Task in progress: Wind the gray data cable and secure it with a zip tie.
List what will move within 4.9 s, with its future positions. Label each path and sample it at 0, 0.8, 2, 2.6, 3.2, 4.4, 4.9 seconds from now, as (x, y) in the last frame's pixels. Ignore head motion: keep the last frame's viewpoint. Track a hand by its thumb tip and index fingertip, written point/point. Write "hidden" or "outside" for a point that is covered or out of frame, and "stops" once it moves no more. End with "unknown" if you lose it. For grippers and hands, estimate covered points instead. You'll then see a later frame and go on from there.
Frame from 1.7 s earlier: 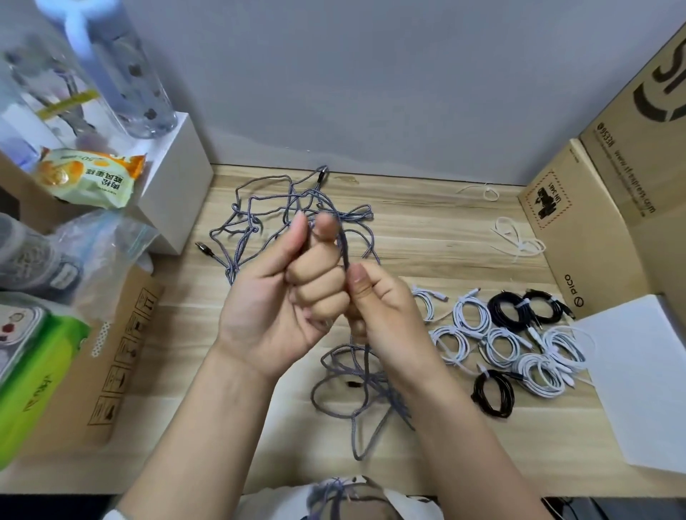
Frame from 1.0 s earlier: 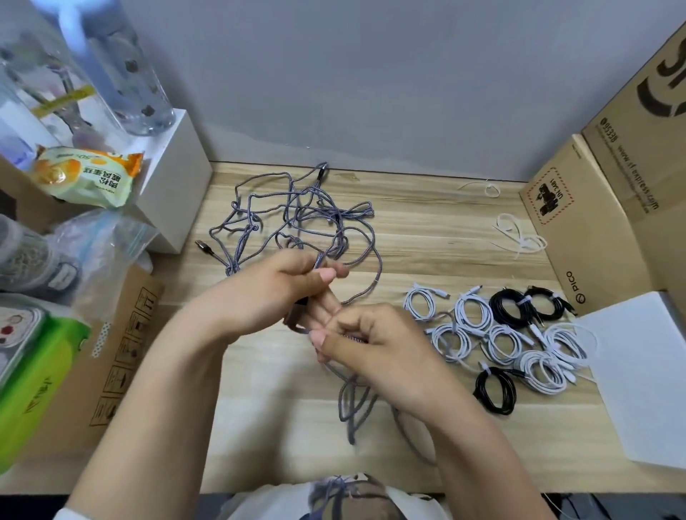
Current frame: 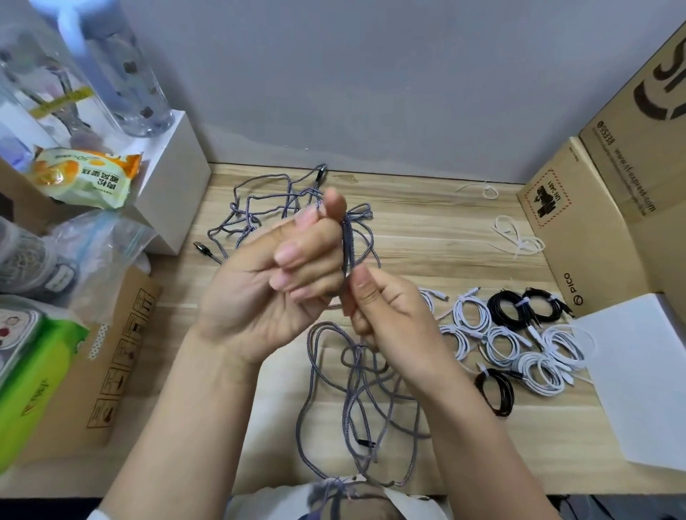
gray braided data cable: (348, 257) (335, 306) (332, 270) (363, 309) (360, 268) (334, 263) (354, 318)
left hand: (331, 221)/(359, 209) (371, 271)/(367, 301) (311, 206)/(327, 181) (387, 266)/(399, 296) (351, 252)/(362, 299) (357, 347)/(338, 307) (385, 330)/(344, 375)
right hand: (348, 259)/(351, 312) (333, 313)/(346, 341) (341, 310)/(337, 334) (356, 323)/(367, 359) (382, 276)/(390, 299) (346, 393)/(342, 355) (398, 320)/(381, 322)

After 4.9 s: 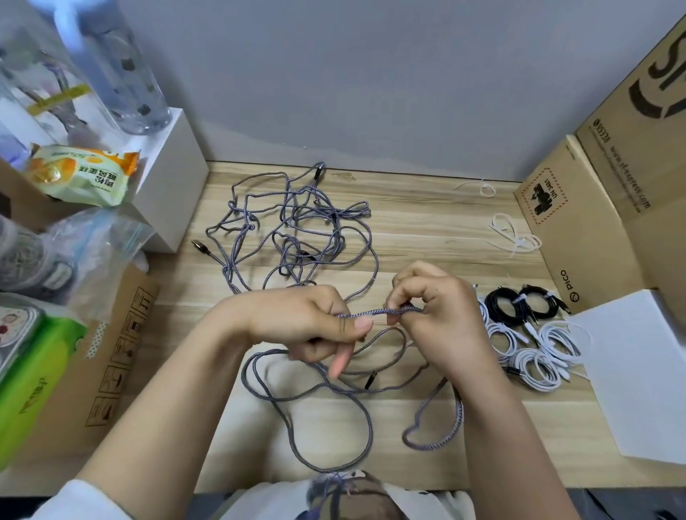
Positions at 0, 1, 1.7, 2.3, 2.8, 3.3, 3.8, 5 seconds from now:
gray braided data cable: (354, 314) (358, 274) (351, 304) (341, 271) (318, 267) (325, 273) (309, 250) (286, 236)
left hand: (385, 325)/(343, 370) (380, 287)/(392, 282) (362, 330)/(359, 332) (367, 312)/(371, 310) (345, 281)/(320, 296) (357, 308)/(325, 309) (346, 251)/(311, 287) (288, 201)/(306, 198)
right hand: (397, 316)/(381, 318) (384, 282)/(373, 286) (371, 298)/(387, 299) (374, 277)/(375, 277) (422, 264)/(423, 307) (419, 297)/(386, 252) (375, 266)/(373, 290) (362, 352)/(376, 328)

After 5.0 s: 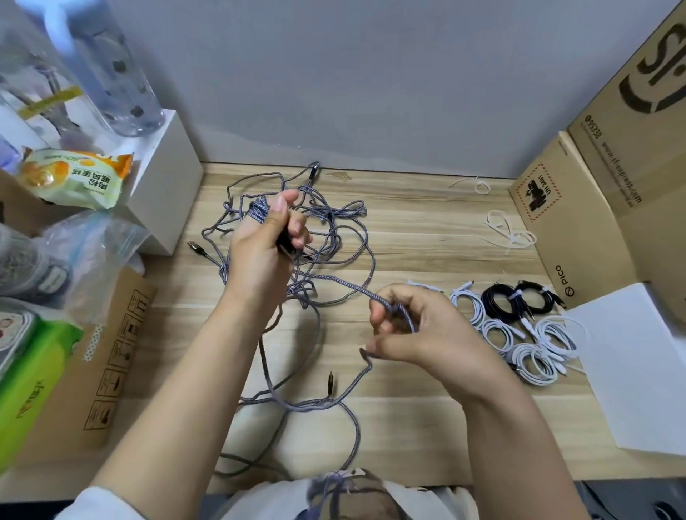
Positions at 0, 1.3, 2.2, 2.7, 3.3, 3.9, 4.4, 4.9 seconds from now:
gray braided data cable: (281, 236) (325, 213) (358, 280) (335, 298) (322, 238) (360, 318) (335, 262) (334, 259)
left hand: (283, 201)/(301, 198) (339, 192)/(393, 189) (371, 255)/(379, 291) (334, 276)/(292, 326) (322, 199)/(349, 204) (387, 281)/(356, 333) (365, 281)/(350, 292) (366, 276)/(359, 284)
right hand: (359, 350)/(372, 325) (381, 274)/(369, 305) (335, 306)/(338, 330) (415, 274)/(412, 243) (376, 330)/(363, 329) (393, 313)/(374, 322) (378, 307)/(388, 291) (412, 258)/(391, 292)

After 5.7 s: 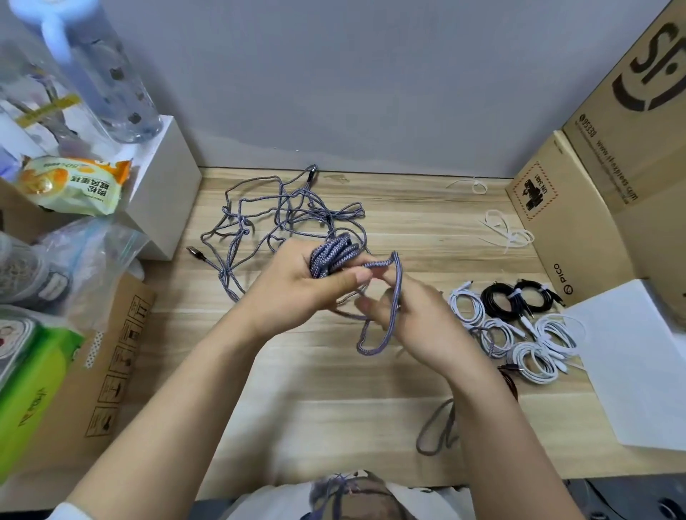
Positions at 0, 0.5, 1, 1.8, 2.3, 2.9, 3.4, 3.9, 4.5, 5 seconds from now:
gray braided data cable: (333, 256) (318, 258) (337, 245) (354, 265) (326, 250) (325, 245) (281, 223) (302, 243) (319, 225) (351, 317)
left hand: (373, 275)/(389, 271) (351, 267)/(331, 288) (314, 205)/(299, 235) (398, 302)/(379, 301) (367, 275)/(358, 281) (369, 279)/(373, 287) (328, 238)/(321, 246) (279, 211)/(244, 266) (349, 222)/(347, 231) (387, 259)/(370, 343)
right hand: (355, 301)/(347, 278) (405, 249)/(420, 304) (398, 247)/(414, 288) (381, 303)/(384, 320) (394, 284)/(409, 293) (359, 270)/(358, 274) (410, 278)/(397, 313) (406, 229)/(420, 276) (349, 299)/(371, 333) (361, 306)/(391, 321)

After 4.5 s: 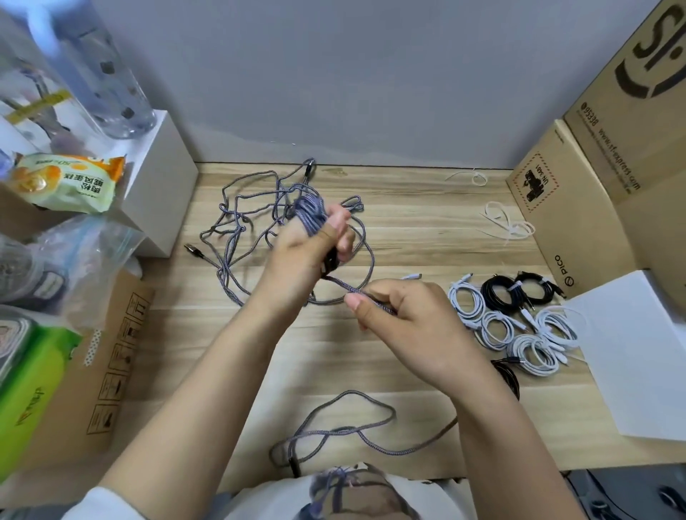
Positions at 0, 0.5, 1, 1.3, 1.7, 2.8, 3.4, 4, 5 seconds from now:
gray braided data cable: (314, 220) (348, 313) (355, 260) (332, 247) (368, 288) (312, 241) (349, 309) (323, 228) (364, 296)
left hand: (345, 216)/(343, 225) (384, 253)/(367, 339) (339, 221)/(311, 255) (322, 193)/(330, 208) (369, 254)/(355, 318) (266, 176)/(323, 203) (360, 238)/(359, 331) (273, 141)/(341, 200) (394, 262)/(365, 323)
right hand: (346, 294)/(369, 328) (357, 302)/(388, 317) (378, 259)/(406, 319) (342, 305)/(374, 337) (339, 306)/(354, 322) (329, 307)/(347, 343) (349, 298)/(378, 308) (387, 265)/(397, 309) (345, 333)/(361, 339)

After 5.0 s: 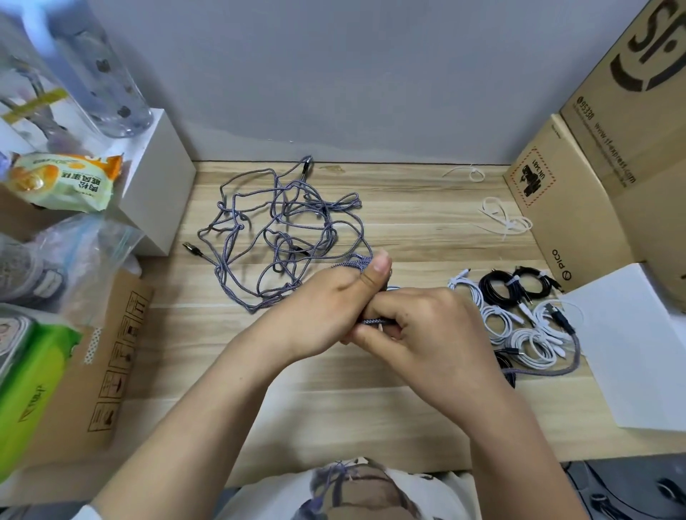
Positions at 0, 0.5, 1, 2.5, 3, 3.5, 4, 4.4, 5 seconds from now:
gray braided data cable: (361, 289) (343, 277) (315, 236) (400, 277) (411, 226) (392, 226) (380, 231) (378, 257) (350, 264)
white zip tie: (495, 212) (495, 212) (495, 212) (495, 212) (495, 212) (495, 217) (479, 168) (435, 209) (387, 247)
left hand: (391, 255)/(362, 317) (347, 220)/(351, 299) (282, 183)/(359, 197) (399, 212)/(405, 274) (406, 211)/(413, 224) (387, 204)/(391, 223) (374, 212)/(378, 227) (379, 237)/(379, 259) (356, 253)/(356, 265)
right hand: (343, 326)/(359, 332) (401, 236)/(400, 287) (336, 323)/(341, 339) (377, 233)/(380, 249) (438, 147)/(393, 185) (466, 210)/(473, 204) (471, 185)/(473, 165) (417, 232)/(428, 213) (383, 262)/(374, 245)

